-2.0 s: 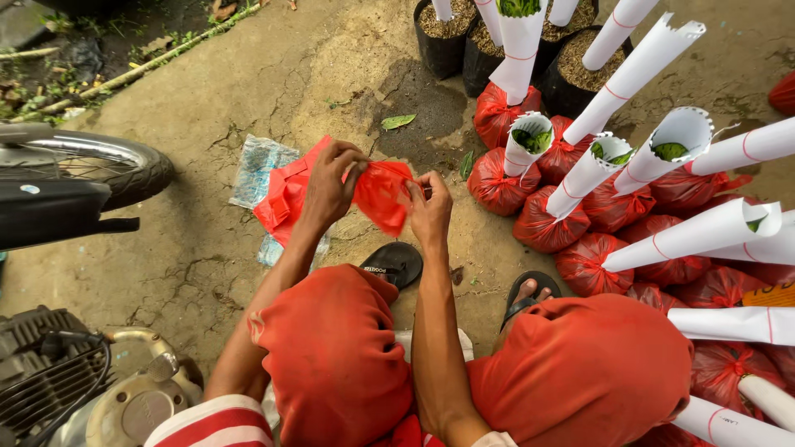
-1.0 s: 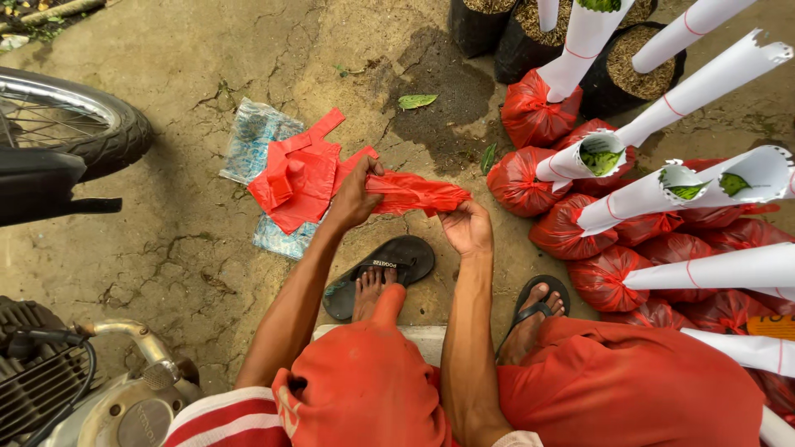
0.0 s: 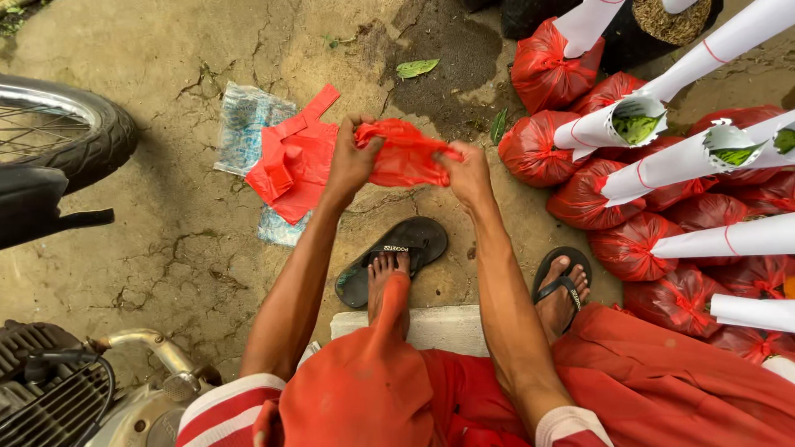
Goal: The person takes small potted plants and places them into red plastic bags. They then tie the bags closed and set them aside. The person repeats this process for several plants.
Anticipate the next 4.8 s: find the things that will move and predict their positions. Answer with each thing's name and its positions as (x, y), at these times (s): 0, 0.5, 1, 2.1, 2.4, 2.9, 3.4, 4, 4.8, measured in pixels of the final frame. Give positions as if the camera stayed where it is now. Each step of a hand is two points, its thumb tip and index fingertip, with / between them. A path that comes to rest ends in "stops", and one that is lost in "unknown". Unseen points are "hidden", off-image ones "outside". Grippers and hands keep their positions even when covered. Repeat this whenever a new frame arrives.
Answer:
red plastic bag: (405, 154) (409, 132) (425, 145) (400, 172) (385, 169) (375, 172) (369, 182) (371, 186) (392, 152)
potted plant in white paper sleeve: (478, 4) (478, 4) (478, 4) (449, 118) (451, 134) (425, 170) (408, 193) (420, 212) (405, 197)
left hand: (380, 137)/(372, 122) (364, 115)/(356, 98) (391, 159)/(397, 151) (399, 175)/(378, 126) (387, 165)/(379, 131) (356, 137)/(375, 141) (351, 143)/(369, 147) (399, 146)/(390, 161) (357, 136)/(362, 141)
right hand: (437, 159)/(433, 157) (449, 141)/(459, 140) outside/(482, 3) (452, 147)/(439, 146) (460, 159)/(449, 151) (443, 182)/(444, 190) (440, 192)/(451, 196) (446, 199)/(457, 195) (438, 190)/(450, 192)

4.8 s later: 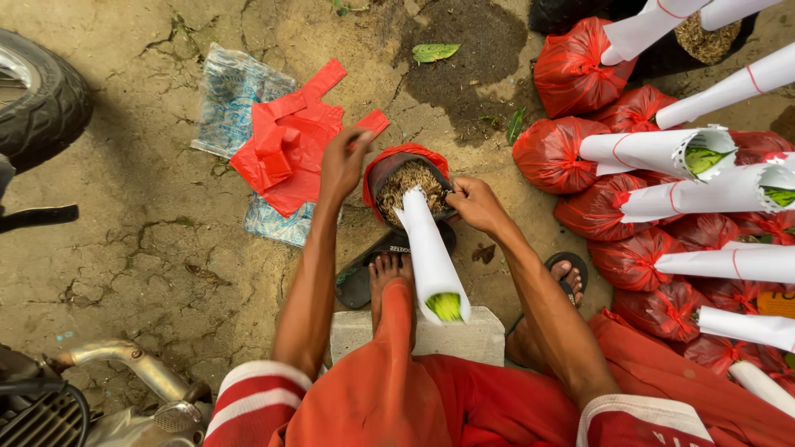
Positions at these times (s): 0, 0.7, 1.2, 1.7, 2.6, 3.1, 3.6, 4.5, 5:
red plastic bag: (400, 154) (444, 162) (454, 176) (390, 182) (426, 151) (439, 149) (432, 156) (443, 170) (448, 166)
potted plant in white paper sleeve: (414, 205) (400, 173) (412, 173) (425, 159) (419, 198) (424, 188) (424, 187) (462, 149) (457, 131)
left hand: (367, 137)/(370, 141) (360, 181)/(366, 177) (378, 149)/(373, 145) (388, 143)/(381, 131) (408, 174)/(398, 150) (424, 164)/(406, 157) (396, 182)/(389, 186) (429, 150)/(416, 125) (429, 150)/(410, 136)
right hand: (448, 198)/(461, 202) (451, 153)/(448, 156) (483, 144)/(483, 147) (469, 151)/(468, 156) (467, 167)/(465, 168) (470, 157)/(480, 159) (462, 198)/(477, 195) (488, 146)/(508, 132) (469, 157)/(497, 137)

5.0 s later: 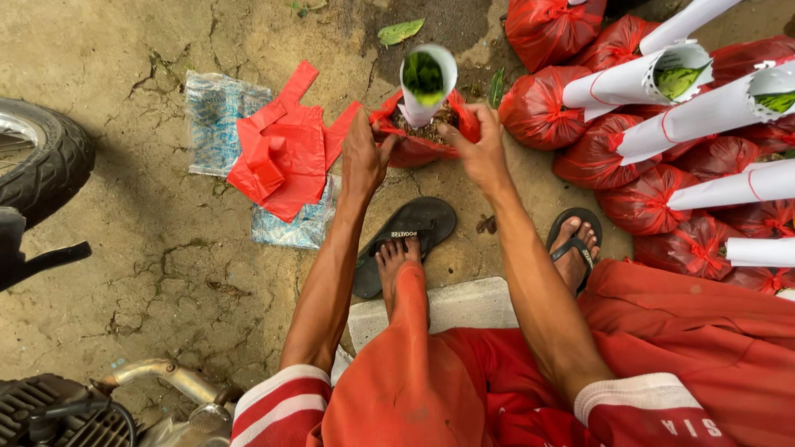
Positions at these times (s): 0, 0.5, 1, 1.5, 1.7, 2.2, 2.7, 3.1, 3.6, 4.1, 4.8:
red plastic bag: (420, 145) (407, 118) (415, 129) (433, 93) (432, 91) (422, 129) (429, 164) (423, 150) (411, 147) (429, 146) (416, 137)
potted plant in white paper sleeve: (420, 109) (436, 115) (433, 104) (437, 123) (434, 127) (436, 105) (426, 129) (444, 146) (432, 154) (425, 130) (423, 118)
left hand: (398, 134)/(376, 124) (431, 159)/(422, 146) (422, 155)/(375, 59) (436, 158)/(426, 93) (432, 144)/(424, 94) (437, 137)/(408, 82) (417, 149)/(406, 155) (438, 182)/(421, 168) (424, 185)/(417, 177) (417, 167)/(403, 166) (437, 179)/(427, 171)
right hand: (437, 132)/(464, 106) (405, 137)/(430, 103) (423, 174)/(466, 92) (429, 158)/(449, 94) (420, 150)/(441, 86) (420, 144)/(439, 84) (461, 122)/(467, 128) (457, 171)/(460, 157) (439, 195)/(436, 177) (412, 173)/(416, 147) (412, 145)/(415, 130)

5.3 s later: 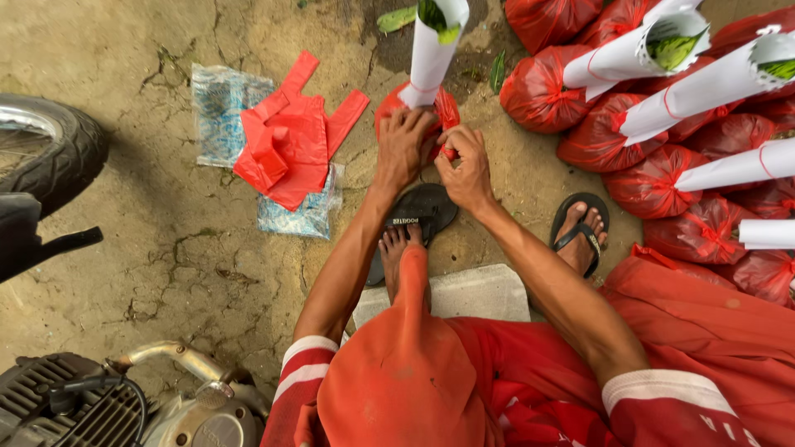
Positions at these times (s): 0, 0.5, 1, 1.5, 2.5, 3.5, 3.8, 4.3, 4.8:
red plastic bag: (420, 122) (417, 126) (412, 121) (412, 125) (419, 141) (410, 146) stops
potted plant in white paper sleeve: (422, 89) (426, 103) (432, 107) (431, 111) (440, 123) (420, 120) (423, 127) (425, 125) (423, 133)
left hand: (438, 139)/(432, 121) (411, 134)/(416, 123) (409, 132)/(403, 113) (422, 139)/(407, 104) (416, 157)/(410, 122) (415, 163)/(401, 171) (408, 163)/(399, 173) (412, 160)/(399, 164) (420, 162)/(407, 182)
right hand: (443, 153)/(452, 158) (432, 152)/(429, 143) (431, 153)/(422, 148) (424, 142)/(422, 140) (430, 152)/(434, 160) (425, 153)/(426, 136) (437, 148)/(432, 135) (432, 144)/(440, 153) (450, 147)/(433, 138)

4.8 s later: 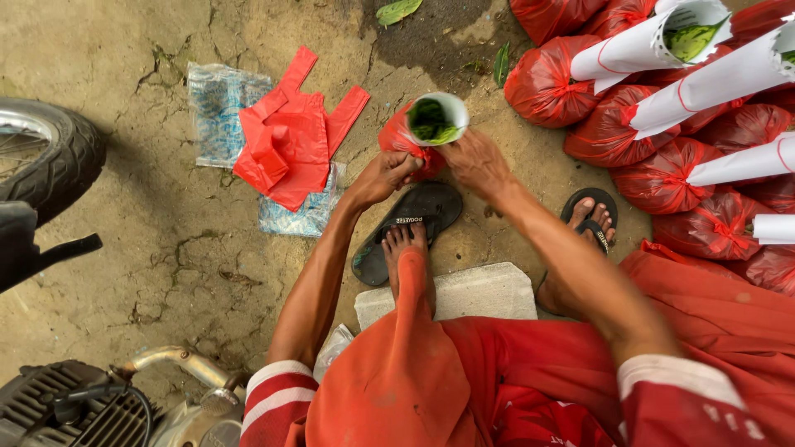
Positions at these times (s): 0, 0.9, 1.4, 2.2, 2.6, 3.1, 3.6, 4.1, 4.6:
red plastic bag: (412, 142) (423, 138) (424, 141) (428, 146) (427, 146) (422, 146) (427, 148) (428, 148) (397, 101)
potted plant in white paper sleeve: (427, 128) (434, 114) (434, 122) (435, 126) (435, 127) (436, 132) (436, 128) (435, 126) (408, 70)
left hand: (425, 158)/(411, 179) (417, 147)/(418, 154) (425, 159)/(419, 152) (431, 159)/(416, 149) (429, 164)/(409, 161) (436, 172)/(426, 167) (435, 162)/(429, 161) (394, 156)/(396, 164) (324, 149)/(310, 143)
right hand: (455, 142)/(438, 133) (456, 134)/(453, 138) (442, 153)/(446, 143) (442, 166)/(439, 161) (437, 161)/(437, 157) (439, 156)/(436, 157) (444, 150)/(443, 148) (441, 172)/(459, 121) (386, 120)/(424, 64)

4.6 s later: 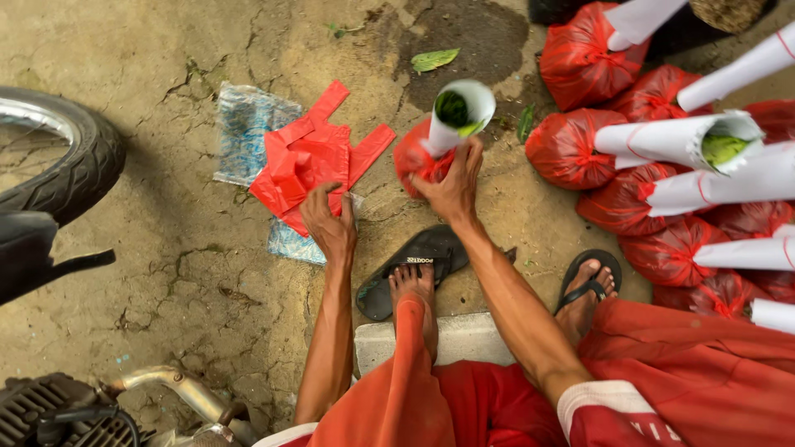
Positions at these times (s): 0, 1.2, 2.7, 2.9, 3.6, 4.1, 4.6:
red plastic bag: (425, 159) (420, 42) stops
potted plant in white paper sleeve: (442, 135) (414, 24) stops
red plastic bag: hidden (345, 192) (433, 191) (428, 220) (434, 207) (418, 194) (423, 199)
folded red plastic bags: (283, 178) (350, 196) (270, 215) stops
left hand: (347, 192)/(335, 184) (313, 193)/(318, 190) (407, 195)/(403, 198) (435, 205)/(417, 216) (423, 214)/(421, 227) (411, 208)/(397, 230) (383, 198)/(369, 186)
right hand: (412, 175)/(458, 132) (347, 204)/(344, 193) (496, 168)/(511, 162) (435, 205)/(437, 209) (460, 181)/(462, 186) (440, 204)/(454, 202) (439, 208)/(457, 203)

